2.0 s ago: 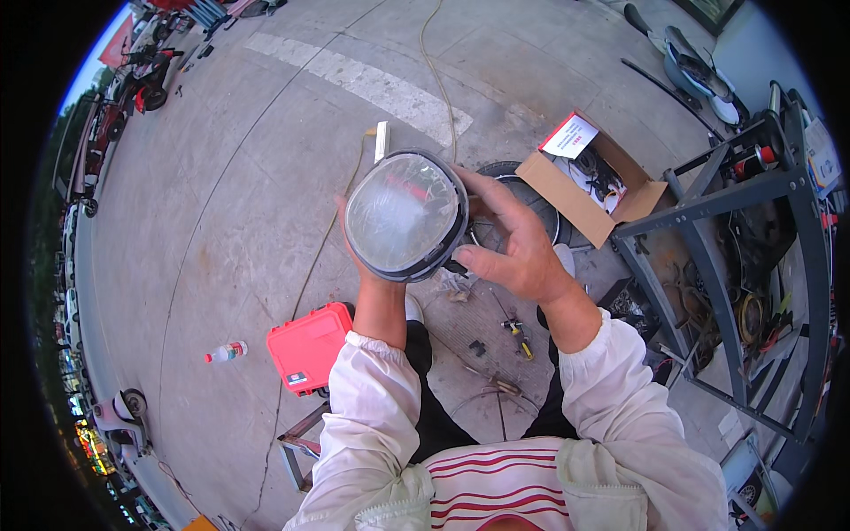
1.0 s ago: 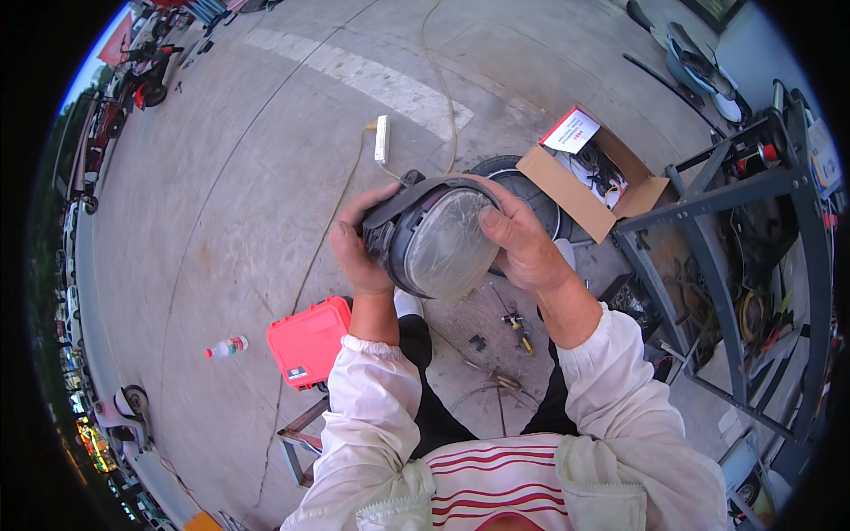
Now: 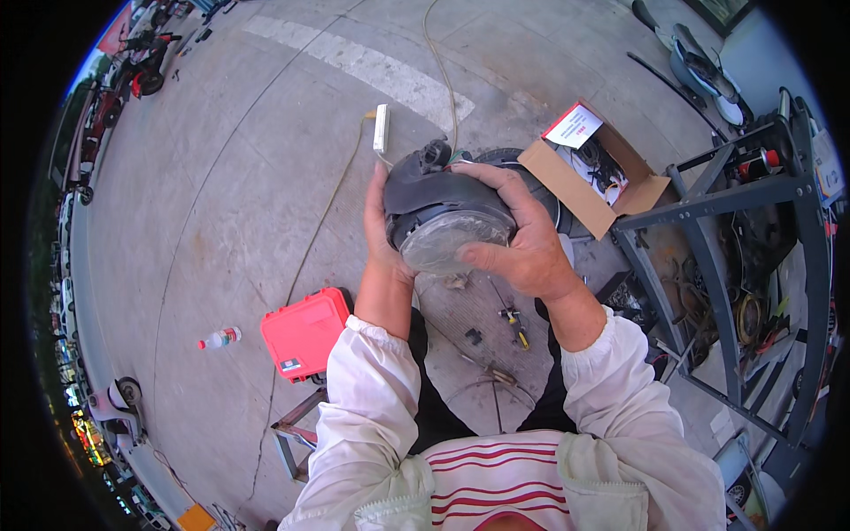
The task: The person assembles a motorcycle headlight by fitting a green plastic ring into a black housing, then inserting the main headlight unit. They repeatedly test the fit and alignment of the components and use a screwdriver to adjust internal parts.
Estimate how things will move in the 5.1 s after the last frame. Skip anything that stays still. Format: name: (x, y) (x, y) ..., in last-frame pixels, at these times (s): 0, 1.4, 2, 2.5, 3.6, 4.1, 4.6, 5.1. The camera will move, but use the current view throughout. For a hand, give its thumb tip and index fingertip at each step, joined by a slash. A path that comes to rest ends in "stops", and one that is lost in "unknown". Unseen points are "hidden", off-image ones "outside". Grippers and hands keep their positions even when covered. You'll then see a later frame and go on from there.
black headlight unit with clear lens: (448, 219) (440, 196) (437, 193) (448, 194) (443, 187) (480, 172) (447, 166) (422, 169)
left hand: (373, 164)/(434, 153) (369, 178)/(425, 151) (367, 181)/(420, 156) (375, 168)/(425, 158) (364, 172)/(414, 157) (472, 232)/(426, 150) (424, 192)/(436, 155) (359, 172)/(423, 153)
right hand: (458, 260)/(463, 175) (444, 225)/(483, 152) (448, 209)/(484, 158) (452, 204)/(487, 161) (455, 200)/(488, 152) (496, 183)/(524, 120) (486, 181)/(503, 124) (490, 183)/(494, 138)

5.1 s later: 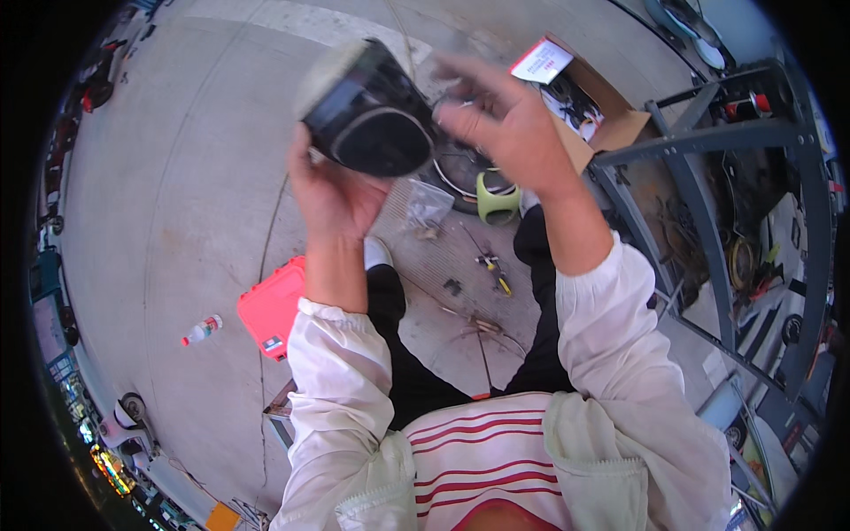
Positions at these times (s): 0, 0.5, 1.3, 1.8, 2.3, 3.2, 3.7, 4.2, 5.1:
black headlight unit with clear lens: (367, 110) (323, 114) (285, 106) (337, 92) (339, 102) (377, 138) (386, 133) (384, 142) (351, 142)
green plastic headlight cover ring: (498, 196) (497, 195) (406, 112) (362, 102) (342, 113) (383, 143) (392, 137) (390, 150) (355, 144)
left hand: (293, 125)/(368, 93) (250, 147)/(302, 104) (274, 138)/(271, 123) (297, 152)/(309, 110) (272, 151)/(311, 104) (311, 121)/(372, 115) (344, 161)/(358, 111) (322, 147)/(330, 103) (290, 139)/(327, 114)
right hand: (446, 115)/(450, 67) (502, 211)/(502, 186) (403, 176)/(429, 140) (360, 163)/(388, 117) (368, 180)/(399, 79) (391, 106)/(387, 100) (433, 91)/(407, 75) (427, 111)/(416, 74) (388, 223)/(393, 92)

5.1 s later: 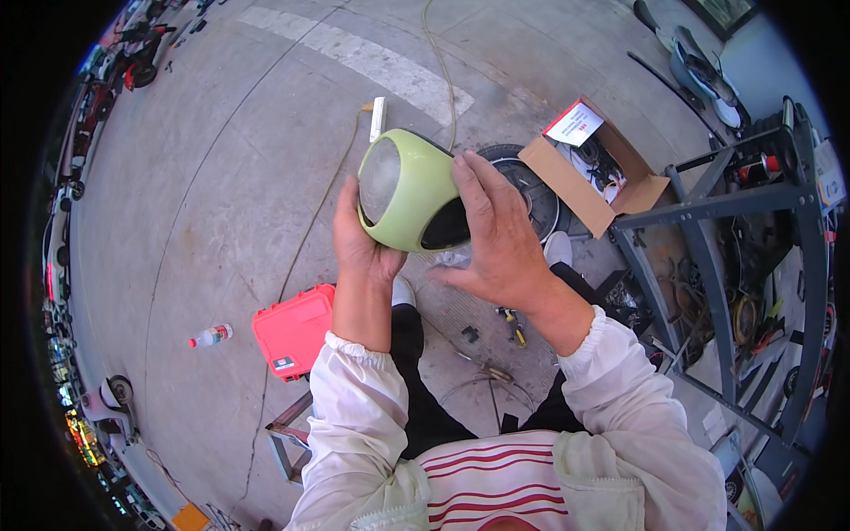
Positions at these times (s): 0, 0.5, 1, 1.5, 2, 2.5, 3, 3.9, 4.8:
black headlight unit with clear lens: (414, 190) (423, 193) (418, 208) (437, 220) (451, 229) (433, 210) (420, 222) (449, 202) (517, 452)
green plastic headlight cover ring: (413, 191) (427, 195) (421, 209) (438, 235) (452, 244) (439, 245) (424, 222) (453, 205) (532, 448)
left hand: (353, 175)/(389, 158) (357, 166)/(402, 156) (341, 177)/(382, 151) (403, 215)/(412, 174) (434, 231)/(434, 190) (423, 252)/(406, 196) (362, 187)/(400, 175) (390, 194)/(409, 171) (519, 461)/(487, 418)
right hand: (439, 268)/(467, 156) (449, 250)/(480, 150) (446, 261)/(470, 163) (464, 235)/(460, 164) (475, 225)/(462, 178) (467, 245)/(490, 193) (447, 268)/(470, 174) (455, 258)/(494, 159) (524, 468)/(551, 414)

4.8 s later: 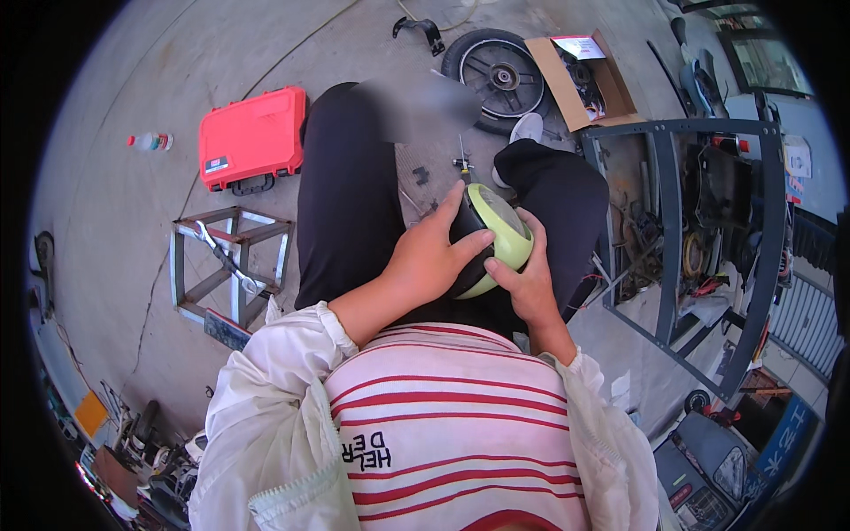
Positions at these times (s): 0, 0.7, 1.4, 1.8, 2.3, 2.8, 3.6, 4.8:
black headlight unit with clear lens: (481, 239) (463, 244) (463, 254) (464, 251) (457, 218) (455, 244) (480, 241) (458, 234)
green plastic headlight cover ring: (499, 235) (486, 237) (485, 241) (486, 238) (460, 218) (454, 266) (483, 251) (456, 238)
left hand: (488, 235)/(456, 184) (466, 225)/(436, 186) (458, 223)/(441, 205) (461, 223)/(440, 199) (441, 184)/(441, 173) (422, 307)/(424, 195) (455, 272)/(458, 182) (448, 178)/(467, 183)
right hand: (486, 263)/(521, 212) (465, 261)/(518, 206) (463, 277)/(514, 202) (466, 277)/(512, 197) (444, 281)/(507, 204) (504, 263)/(492, 187) (531, 232)/(506, 187) (496, 193)/(467, 189)

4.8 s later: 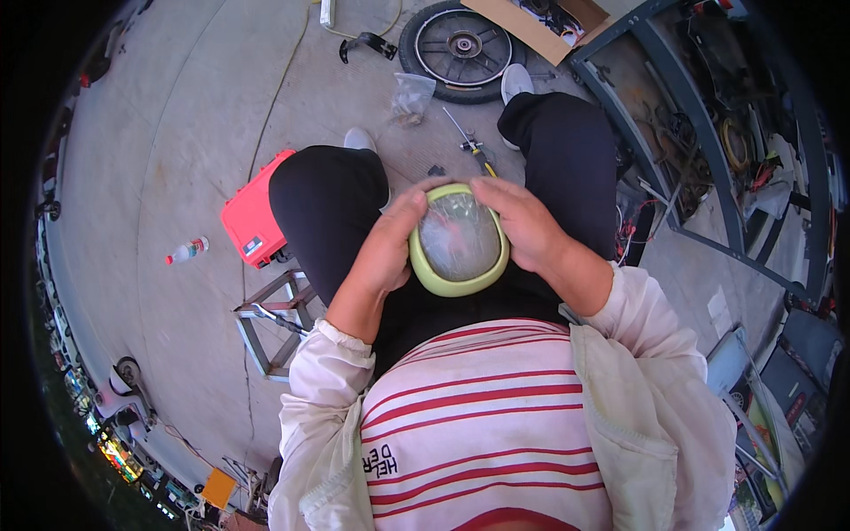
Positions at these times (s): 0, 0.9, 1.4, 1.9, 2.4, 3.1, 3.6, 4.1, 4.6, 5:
black headlight unit with clear lens: (458, 236) (400, 186) (420, 218) (434, 193) (419, 182) (430, 243) (404, 282) (410, 280) (397, 268) (411, 231)
green plastic headlight cover ring: (458, 240) (394, 186) (426, 217) (438, 196) (420, 182) (437, 269) (414, 321) (420, 309) (406, 297) (415, 258)
left hand: (420, 190)/(449, 181) (299, 212)/(341, 167) (321, 261)/(356, 181) (335, 247)/(370, 172) (331, 212)/(371, 184) (311, 237)/(347, 225) (311, 246)/(358, 253) (322, 240)/(366, 253) (314, 227)/(356, 245) (332, 217)/(377, 202)
right hand: (478, 179)/(451, 187) (474, 209)/(502, 122) (507, 174)/(460, 167) (497, 176)/(463, 168) (508, 158)/(474, 160) (520, 199)/(501, 151) (486, 268)/(471, 173) (471, 240)/(464, 176) (472, 246)/(446, 164) (470, 182)/(450, 146)

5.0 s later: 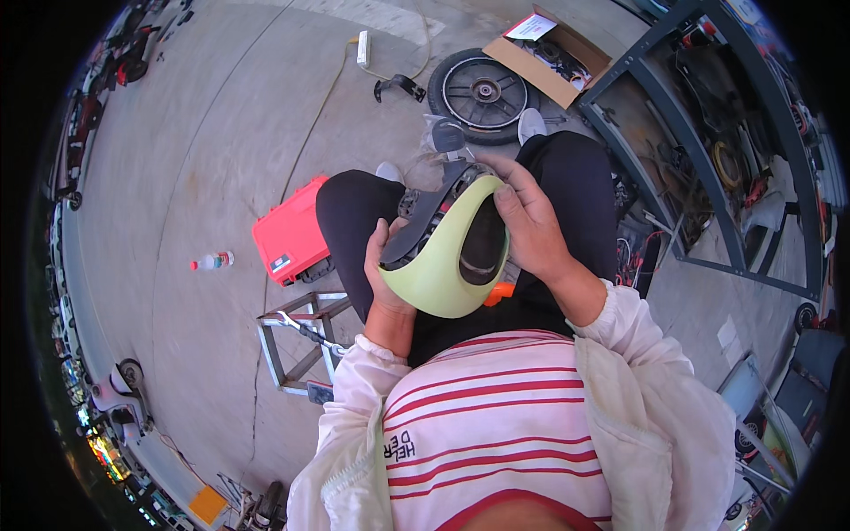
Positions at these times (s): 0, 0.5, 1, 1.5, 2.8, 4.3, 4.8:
black headlight unit with clear lens: (444, 232) (454, 233) (449, 236) (454, 205) (460, 217) (456, 213) (453, 167)
green plastic headlight cover ring: (446, 255) (470, 258) (450, 254) (448, 214) (467, 241) (456, 219) (456, 168)
left hand: (374, 221)/(416, 209) (380, 220)/(423, 228) (377, 220)/(426, 201) (386, 186)/(440, 173) (397, 185)/(435, 210) (390, 184)/(438, 187) (396, 176)/(419, 162)
right hand: (494, 188)/(478, 164) (515, 180)/(483, 162) (481, 190)/(469, 167) (517, 155)/(482, 141) (500, 185)/(482, 162) (505, 171)/(480, 168) (514, 161)/(485, 176)

